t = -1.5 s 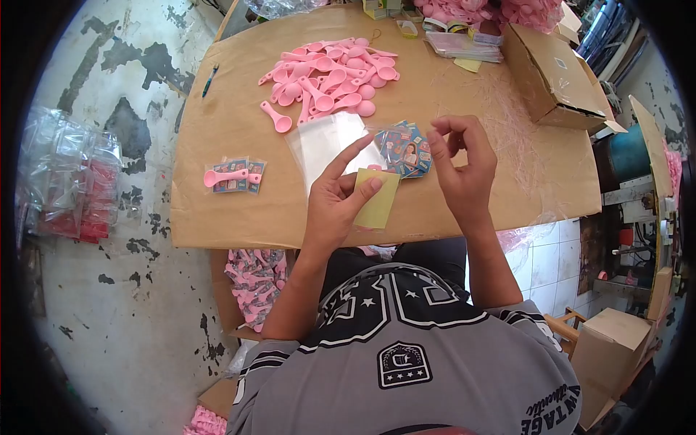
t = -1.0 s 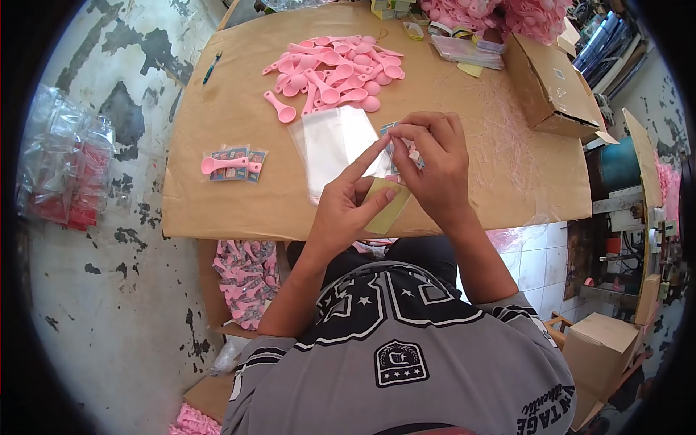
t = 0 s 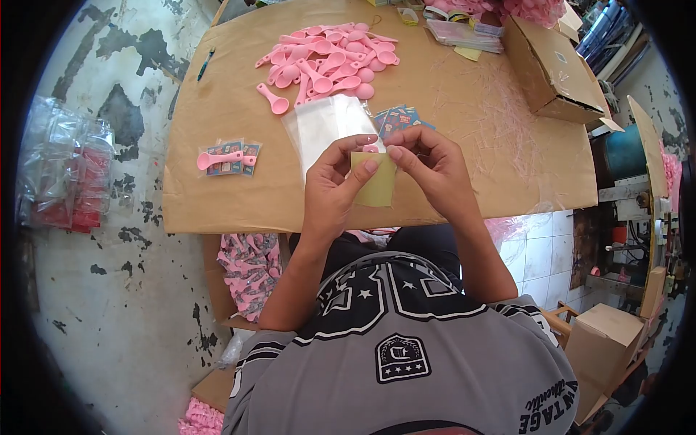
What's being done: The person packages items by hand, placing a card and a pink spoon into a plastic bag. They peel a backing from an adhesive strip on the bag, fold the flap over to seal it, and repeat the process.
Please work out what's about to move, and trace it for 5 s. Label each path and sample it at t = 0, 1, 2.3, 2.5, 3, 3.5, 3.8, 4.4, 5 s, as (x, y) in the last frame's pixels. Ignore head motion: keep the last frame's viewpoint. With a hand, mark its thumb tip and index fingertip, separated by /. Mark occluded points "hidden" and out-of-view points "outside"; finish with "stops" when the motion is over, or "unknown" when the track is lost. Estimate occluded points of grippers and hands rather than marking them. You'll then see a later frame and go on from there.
bagged pink spoon with card: (373, 178) (377, 182) (234, 128) stops
blue illustrated card with yellow back: (402, 120) (402, 120) (420, 114) (398, 124) (381, 152) (362, 168) (364, 161) (348, 160) (320, 167)
clear plastic bag: hidden hidden (298, 153) (300, 147) (297, 159) (324, 156) (338, 154) (353, 163) (328, 171)
left hand: (373, 163)/(372, 140) (354, 171)/(346, 143) (292, 154)/(278, 144) (298, 154)/(285, 143) (298, 154)/(300, 137) (330, 155)/(333, 140) (344, 155)/(342, 142) (343, 155)/(338, 124) (314, 149)/(319, 120)
right hand: (394, 152)/(389, 147) (390, 163)/(384, 147) (425, 122)/(428, 124) (406, 134)/(405, 134) (395, 161)/(395, 149) (376, 175)/(376, 161) (387, 171)/(386, 155) (374, 173)/(372, 170) (347, 184)/(361, 166)

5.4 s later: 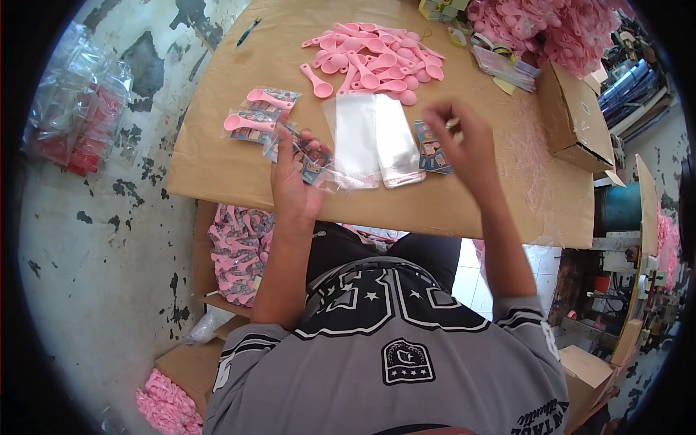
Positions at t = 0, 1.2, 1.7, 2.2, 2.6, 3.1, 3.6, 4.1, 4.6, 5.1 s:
blue illustrated card with yellow back: (299, 156) (309, 165) (312, 134) (360, 147) (368, 153) (367, 152) (413, 185) (398, 199) (412, 207) (399, 198)
clear plastic bag: (308, 161) (316, 172) (318, 137) (368, 153) (372, 158) (375, 171) (414, 178) (401, 188) (414, 198) (399, 195)
pink plastic spoon: hidden (456, 41) (403, 177) (374, 155) (365, 145) (363, 146) (419, 155) hidden hidden hidden
left hand: (281, 132)/(292, 115) (288, 148)/(302, 125) (295, 112)/(308, 85) (346, 117)/(369, 101) (359, 122)/(381, 110) (371, 120)/(394, 113) (400, 147)/(413, 134) (410, 174)/(409, 143) (429, 192)/(432, 151) (404, 178)/(408, 159)
right hand: (430, 118)/(431, 115) (457, 50)/(462, 45) (431, 197)/(421, 183) (417, 183)/(416, 172) (399, 177)/(413, 155) (433, 181)/(430, 160) (433, 175)/(442, 137) (439, 158)/(450, 138) (446, 156)/(449, 147) (500, 166)/(498, 160)

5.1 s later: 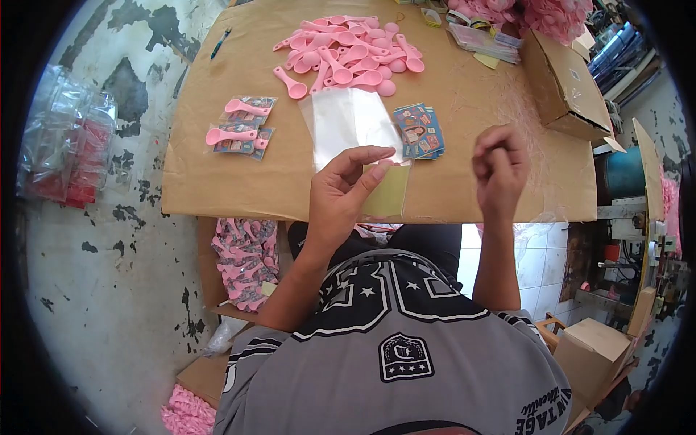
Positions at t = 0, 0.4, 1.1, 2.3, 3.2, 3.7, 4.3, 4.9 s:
blue illustrated card with yellow back: (385, 190) (385, 189) (399, 198) (244, 110) stops
clear plastic bag: (385, 187) (385, 189) (399, 200) (244, 110) stops
pink plastic spoon: hidden (386, 160) hidden (241, 111) stops
blue illustrated card with yellow back: (419, 130) (419, 130) (419, 130) (421, 128) (369, 143) (333, 123) (371, 157) (376, 156)
clear plastic bag: hidden hidden hidden (325, 134) (298, 128) (251, 121) (306, 136) (350, 146)
left hand: (382, 171)/(385, 150) (378, 168)/(380, 150) (370, 176)/(374, 168) (327, 135)/(308, 143) (295, 127)/(307, 134) (247, 130)/(254, 126) (310, 131)/(311, 124) (346, 137)/(349, 126)
right hand: (485, 145)/(483, 139) (408, 163)/(403, 155) (433, 177)/(425, 178) (424, 135)/(444, 138) (388, 141)/(379, 146) (346, 127)/(346, 128) (388, 162)/(386, 156) (400, 163)/(399, 149)

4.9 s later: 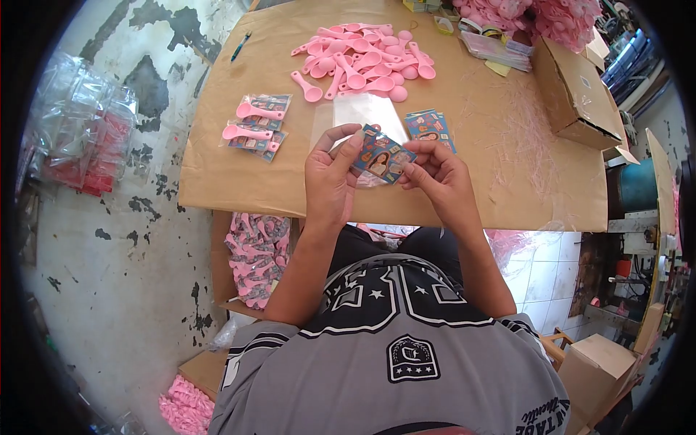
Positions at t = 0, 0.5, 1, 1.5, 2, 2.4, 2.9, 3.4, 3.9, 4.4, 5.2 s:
blue illustrated card with yellow back: (383, 157) (375, 159) (371, 184) (350, 150) (307, 145) (319, 147) (311, 125) (358, 131) (371, 139) (405, 175) (402, 184)
clear plastic bag: (359, 147) (378, 161) (374, 188) (356, 156) (314, 150) (329, 154) (317, 128) (366, 139) (381, 156) (405, 169) (402, 179)
pink plastic spoon: (422, 63) (422, 63) (422, 63) (422, 63) (423, 62) (429, 75) (413, 149) (351, 125) (366, 128) (400, 211) (395, 204)
left hand: (355, 138)/(358, 128) (382, 153)/(376, 124) (375, 172)/(370, 133) (345, 128)/(357, 112) (281, 127)/(306, 111) (293, 127)/(318, 113) (276, 112)/(297, 89) (334, 107)/(364, 94) (365, 109)/(392, 99) (407, 158)/(413, 140) (407, 177)/(402, 127)
right hand: (406, 164)/(406, 151) (402, 173)/(398, 175) (391, 198)/(401, 200) (378, 175)/(394, 144) (406, 47)/(409, 36) (449, 42)/(446, 38) (458, 158)/(452, 153) (389, 152)/(401, 139) (404, 148)/(382, 135) (416, 169)/(434, 119) (416, 130)/(416, 120)

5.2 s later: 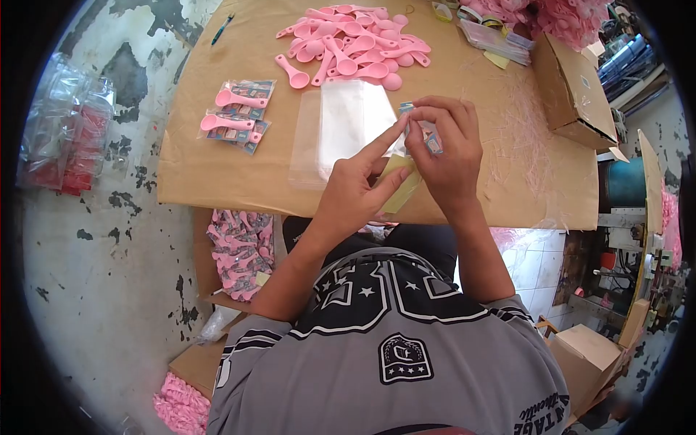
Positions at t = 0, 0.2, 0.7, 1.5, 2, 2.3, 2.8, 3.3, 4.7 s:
blue illustrated card with yellow back: (398, 184) (404, 186) (390, 169) (401, 185) (396, 171) (242, 101) (231, 98) stops
clear plastic bag: (398, 178) (406, 182) (390, 169) (401, 188) (396, 171) (242, 101) (228, 98) stops
pink plastic spoon: (391, 204) (389, 202) (386, 198) (401, 222) (322, 164) (279, 134) (225, 98) stops
blue illustrated card with yellow back: (424, 124) (424, 124) (424, 124) (424, 124) (424, 124) (424, 124) (431, 124) (474, 116) (419, 143)
clear plastic bag: (308, 138) (308, 138) (308, 138) (308, 138) (308, 138) (308, 138) (307, 130) (275, 120) (335, 133)
left hand: (404, 176)/(400, 121) (409, 177)/(406, 131) (393, 151)/(396, 133) (379, 165)/(384, 156) (379, 182)/(385, 149) (244, 121)/(240, 93) (307, 140)/(291, 140) (258, 129)/(257, 118) (337, 137)/(345, 126)
right hand: (415, 125)/(418, 115) (456, 110)/(463, 107) (433, 152)/(423, 144) (435, 158)/(425, 153) (422, 159)/(424, 136) (470, 127)/(471, 122) (439, 130)/(453, 134) (474, 127)/(467, 127) (430, 153)/(429, 143)

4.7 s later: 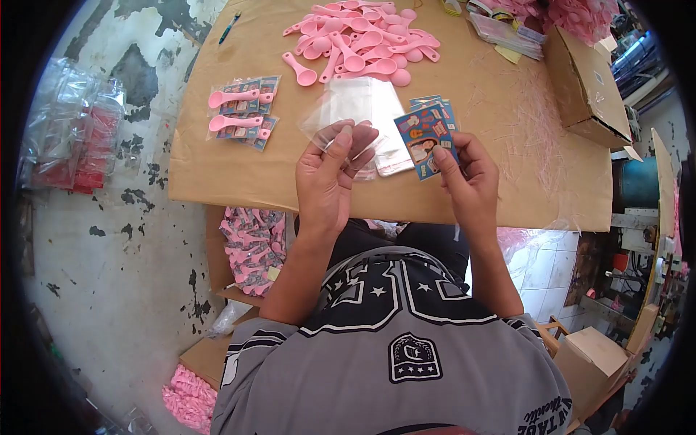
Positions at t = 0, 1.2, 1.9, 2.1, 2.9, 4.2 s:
blue illustrated card with yellow back: (427, 141) (371, 136) (367, 151) (346, 148) (287, 154) (332, 142)
clear plastic bag: (339, 133) (377, 139) (377, 162) (359, 156) (291, 159) (344, 149)
pink plastic spoon: hidden hidden hidden hidden (400, 44) (330, 138)
left hand: (342, 136)/(350, 125) (385, 147)/(385, 127) (368, 136)/(377, 106) (343, 132)/(355, 109) (269, 137)/(285, 123) (306, 126)/(338, 107)
right hand: (438, 152)/(437, 141) (401, 144)/(400, 137) (388, 164)/(403, 169) (371, 173)/(391, 163) (407, 53)/(398, 42) (375, 168)/(391, 152)

